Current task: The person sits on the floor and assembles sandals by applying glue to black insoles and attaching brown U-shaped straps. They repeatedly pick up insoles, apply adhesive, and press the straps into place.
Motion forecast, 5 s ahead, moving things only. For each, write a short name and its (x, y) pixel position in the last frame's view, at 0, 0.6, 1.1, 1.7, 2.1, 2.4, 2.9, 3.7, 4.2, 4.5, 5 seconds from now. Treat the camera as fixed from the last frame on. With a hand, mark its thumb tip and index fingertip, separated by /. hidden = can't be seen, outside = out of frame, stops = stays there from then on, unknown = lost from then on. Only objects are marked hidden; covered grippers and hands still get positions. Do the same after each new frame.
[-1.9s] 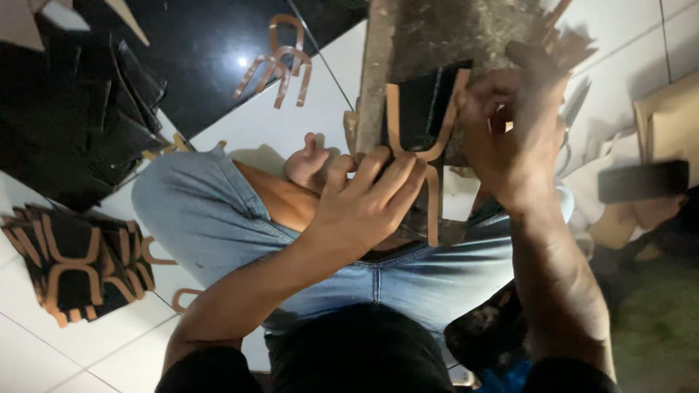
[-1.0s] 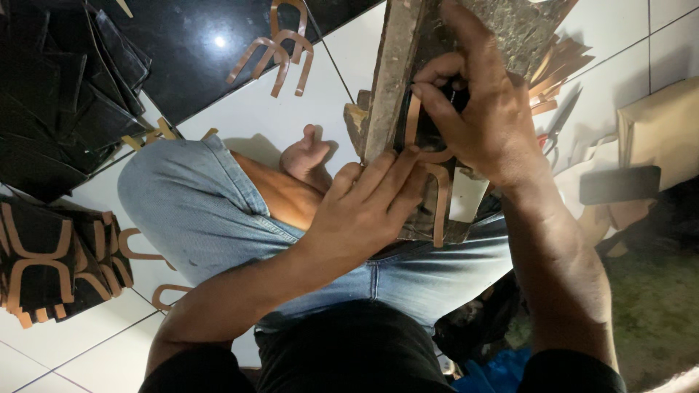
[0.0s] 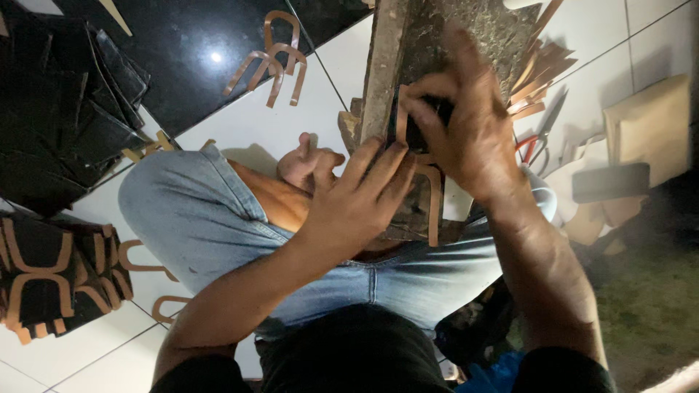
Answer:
black insole with brown straps: (422, 155) (428, 163) (423, 166) (421, 159) (409, 184) (408, 240) (405, 259) (265, 229) outside outside (36, 339)
left hand: (403, 184)/(406, 157) (408, 163)/(400, 147) (410, 155)/(393, 147) (383, 190)/(372, 159) (377, 221)/(367, 197) (381, 278)/(378, 250) (400, 268)/(404, 259) (254, 234)/(265, 210) outside outside (102, 265)/(120, 263)
right hand: (411, 104)/(458, 33) (468, 122)/(543, 78) (451, 120)/(520, 60) (453, 177)/(522, 146) (431, 212)/(485, 171) (434, 245)/(475, 189) (420, 261)/(471, 195) (466, 209)/(497, 163) (508, 173)/(533, 136) (501, 175)/(527, 136) (507, 199)/(534, 165)

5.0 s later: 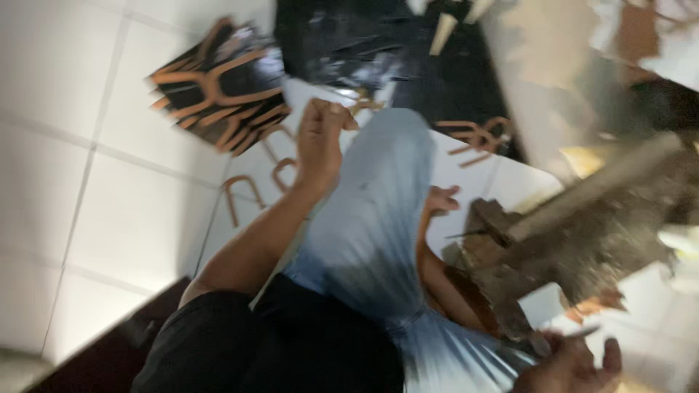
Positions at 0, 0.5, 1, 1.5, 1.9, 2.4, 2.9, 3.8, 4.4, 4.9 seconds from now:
glossy black insole: hidden hidden hidden hidden hidden outside (498, 148) (528, 197) (524, 209) (531, 210)
left hand: (343, 108)/(344, 118) (584, 134)/(603, 126) (467, 41)/(456, 33) (373, 25)/(322, 12) (393, 4)/outside (373, 28)/outside (503, 164)/(512, 133) (533, 205)/(547, 184) (532, 208)/(541, 202) (537, 209)/(550, 201)
right hand: (577, 347)/(613, 342) (534, 316)/(580, 319) (527, 314)/(567, 322) (532, 331)/(576, 328) (687, 310)/outside (681, 260)/outside outside outside outside (683, 259)/outside

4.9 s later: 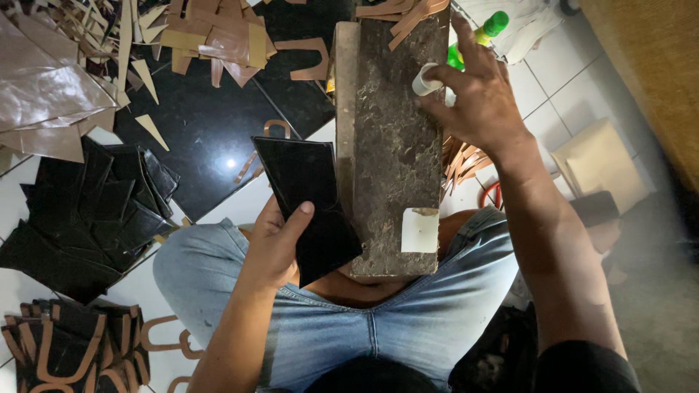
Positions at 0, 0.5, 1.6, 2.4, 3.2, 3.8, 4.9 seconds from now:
glossy black insole: (308, 207) (317, 207) (362, 259) (359, 258) (355, 260) (338, 254) (380, 239)
left hand: (308, 205)/(312, 185) (310, 198)/(314, 175) (360, 268)/(368, 233) (353, 264)/(359, 244) (341, 260)/(354, 250) (301, 250)/(311, 205) (324, 269)/(332, 236)
right hand: (422, 104)/(428, 77) (438, 93)/(445, 79) (436, 235)/(416, 216) (405, 276)/(391, 260) (414, 293)/(399, 283) (413, 332)/(401, 308) (442, 215)/(466, 144)

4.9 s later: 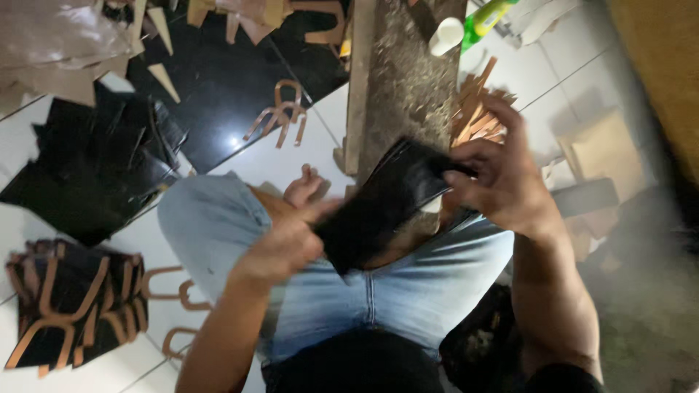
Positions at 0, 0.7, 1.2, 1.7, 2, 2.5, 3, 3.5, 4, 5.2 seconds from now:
glossy black insole: (388, 202) (349, 200) (352, 194) (350, 189) (370, 192) (383, 207) (387, 201) (387, 196) (389, 195) (350, 176)
left hand: (329, 229)/(339, 197) (346, 237)/(338, 182) (353, 230)/(342, 168) (354, 222)/(341, 163) (366, 235)/(364, 173) (375, 249)/(375, 180) (377, 245)/(373, 172) (377, 244)/(372, 169) (375, 244)/(368, 169) (358, 223)/(333, 147)
right hand: (452, 181)/(483, 108) (445, 72)/(455, 47) (452, 64)/(466, 39) (509, 30)/(501, 19) (482, 152)/(456, 142) (464, 159)/(441, 146) (441, 198)/(420, 184) (423, 214)/(407, 200) (424, 221)/(408, 206) (421, 293)/(410, 274)

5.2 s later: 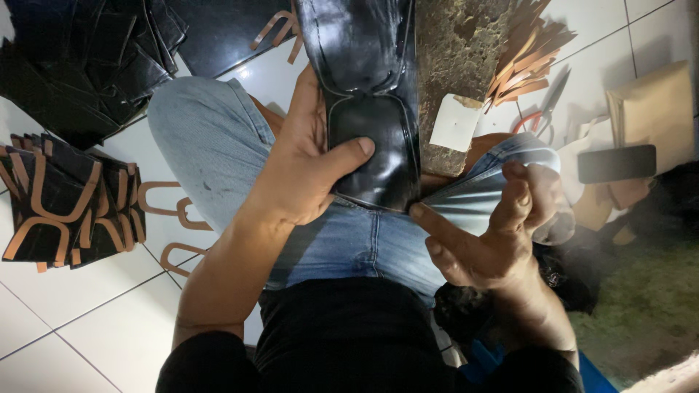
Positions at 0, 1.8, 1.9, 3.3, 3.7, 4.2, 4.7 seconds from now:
glossy black insole: (367, 93) (412, 74) stops
left hand: (370, 147)/(351, 49) outside outside outside (389, 145)/(363, 102) (409, 150)/(377, 100) (210, 132)/(210, 123)
right hand: (429, 238)/(419, 216) (496, 23)/outside (495, 23)/outside (540, 105)/(557, 72) (458, 159)/(481, 123) (466, 162)/(495, 132) (506, 157)/(537, 133)

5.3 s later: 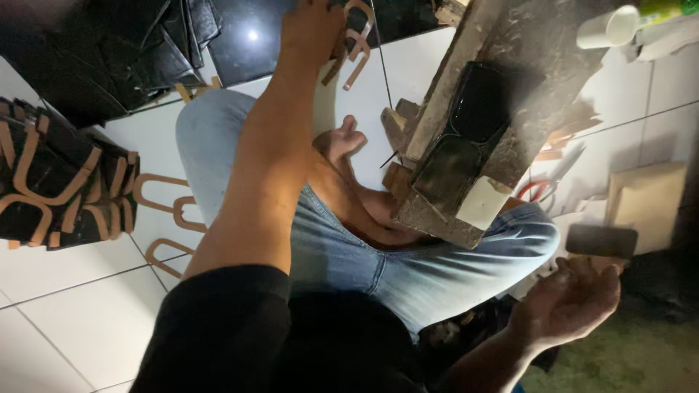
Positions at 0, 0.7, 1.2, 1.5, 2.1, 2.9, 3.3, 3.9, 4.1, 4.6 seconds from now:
brown U-shaped strap: (331, 60) (320, 56) (307, 15) outside (453, 252) (499, 164) (487, 156) (486, 154) (484, 153) (475, 152)
left hand: (330, 28)/(330, 15) (325, 44)/(327, 31) (334, 38)/(323, 25) (325, 4)/outside (443, 266)/(464, 244) (482, 152)/(481, 140) (474, 139)/(474, 125) (472, 136)/(469, 113) (470, 135)/(465, 109) (457, 149)/(440, 132)
right hand: (569, 264)/(608, 260) (537, 271)/(578, 265) (525, 283)/(577, 283) (534, 288)/(585, 287) (475, 263)/(550, 231) (526, 171)/(603, 140) (506, 159)/(595, 128) (487, 158)/(600, 121) (477, 158)/(594, 119) (471, 158)/(580, 114)

